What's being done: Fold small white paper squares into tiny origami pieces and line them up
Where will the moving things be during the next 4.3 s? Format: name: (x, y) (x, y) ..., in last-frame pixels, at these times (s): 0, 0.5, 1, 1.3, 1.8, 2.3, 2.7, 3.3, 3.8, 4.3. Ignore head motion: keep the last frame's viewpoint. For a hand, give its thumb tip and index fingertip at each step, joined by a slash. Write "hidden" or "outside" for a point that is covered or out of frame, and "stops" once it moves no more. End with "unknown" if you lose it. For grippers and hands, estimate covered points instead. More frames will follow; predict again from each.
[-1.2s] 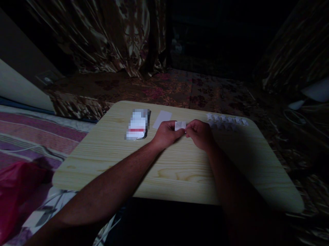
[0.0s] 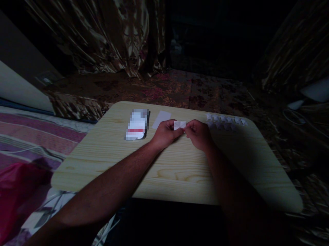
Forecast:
left hand: (186, 131)/(182, 130) (185, 131)/(181, 130) (184, 130)/(183, 128) (184, 130)/(183, 127) (184, 129)/(183, 127) (184, 128)/(183, 126) (184, 128)/(183, 127) (184, 128)/(183, 127) (183, 129)/(181, 122) (182, 130)/(179, 122)

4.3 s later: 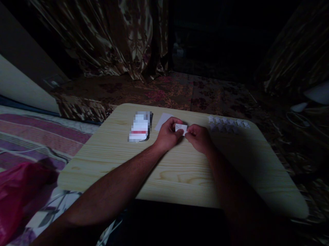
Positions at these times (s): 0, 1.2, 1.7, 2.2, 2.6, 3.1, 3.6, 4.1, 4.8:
left hand: (185, 132)/(182, 124) (184, 134)/(184, 126) (187, 138)/(186, 130) (184, 129)/(178, 125) (185, 130)/(179, 126) (185, 132)/(182, 133) (187, 131)/(183, 133) stops
right hand: (187, 135)/(187, 135) (187, 135)/(187, 136) (189, 134)/(189, 134) (189, 131)/(188, 128) (186, 131)/(187, 129) (188, 131)/(188, 132) (188, 131)/(187, 130) (189, 130)/(187, 130) (189, 132)/(185, 133)

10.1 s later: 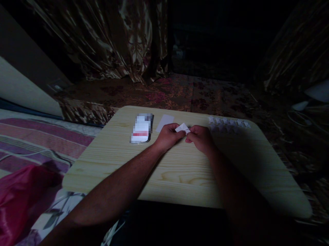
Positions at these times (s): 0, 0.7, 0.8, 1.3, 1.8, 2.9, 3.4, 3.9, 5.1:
right hand: (188, 136)/(188, 137) (187, 136)/(187, 137) (187, 136)/(187, 137) (188, 135)/(188, 136) (188, 135)/(188, 136) (187, 134)/(188, 135) (189, 135)/(189, 136) (190, 131)/(190, 131) (188, 132)/(188, 129)

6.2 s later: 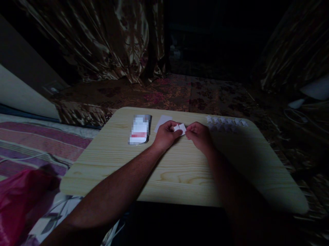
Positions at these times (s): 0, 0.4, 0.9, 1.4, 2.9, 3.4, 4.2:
left hand: (183, 132)/(179, 127) (186, 134)/(183, 133) stops

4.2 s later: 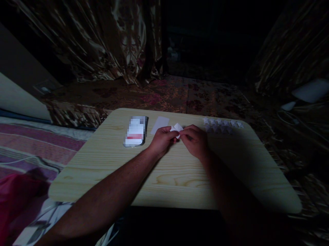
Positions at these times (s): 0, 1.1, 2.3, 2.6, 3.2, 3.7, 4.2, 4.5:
right hand: (183, 135)/(179, 136) (182, 135)/(181, 135) (183, 132)/(182, 133) (184, 132)/(183, 134) (185, 132)/(184, 133) (186, 129)/(185, 132) (184, 132)/(183, 133) (183, 133)/(183, 134)

